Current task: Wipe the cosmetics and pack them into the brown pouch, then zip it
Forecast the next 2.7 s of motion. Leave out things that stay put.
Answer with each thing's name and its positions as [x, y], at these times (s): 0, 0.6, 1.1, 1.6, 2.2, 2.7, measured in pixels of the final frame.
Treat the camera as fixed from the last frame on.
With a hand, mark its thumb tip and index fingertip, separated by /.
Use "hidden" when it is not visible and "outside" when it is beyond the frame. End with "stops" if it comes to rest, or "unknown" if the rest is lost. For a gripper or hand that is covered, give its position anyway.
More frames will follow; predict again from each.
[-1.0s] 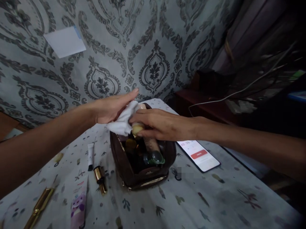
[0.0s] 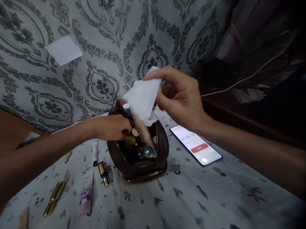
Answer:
white wipe: [143, 99] [156, 92] [153, 98] [154, 101] [150, 105] [152, 108]
left hand: [127, 138]/[130, 137] [129, 151]/[133, 151] [129, 154]/[131, 154] [126, 143]/[132, 141] [129, 145]/[135, 143] [129, 140]/[135, 139]
right hand: [146, 91]/[143, 86] [153, 81]/[152, 76] [151, 87]/[149, 83] [151, 92]/[149, 87] [147, 99]/[147, 93] [148, 102]/[149, 95]

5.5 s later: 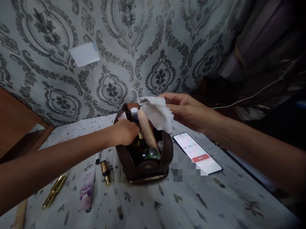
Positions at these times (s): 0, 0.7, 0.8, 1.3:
white wipe: [158, 112] [156, 121] [158, 121] [163, 122]
left hand: [130, 140]/[132, 137] [134, 150]/[137, 142] [132, 150]/[136, 144] [134, 149]/[134, 145]
right hand: [156, 106]/[154, 104] [157, 115]/[153, 111] [158, 116]/[154, 112] [163, 120]/[158, 114]

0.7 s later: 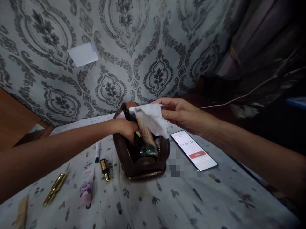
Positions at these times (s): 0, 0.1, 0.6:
white wipe: [153, 118] [154, 119] [159, 119]
right hand: [153, 112]/[150, 110] [154, 113]/[151, 110] [159, 117]/[155, 112]

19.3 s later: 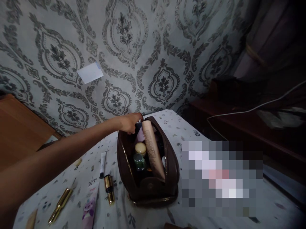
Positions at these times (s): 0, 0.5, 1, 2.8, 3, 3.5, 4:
pink and purple cosmetic tube: [90, 207] [90, 207] [90, 207] outside outside outside outside
left hand: [133, 132]/[139, 126] [135, 138]/[136, 139] outside outside outside outside outside

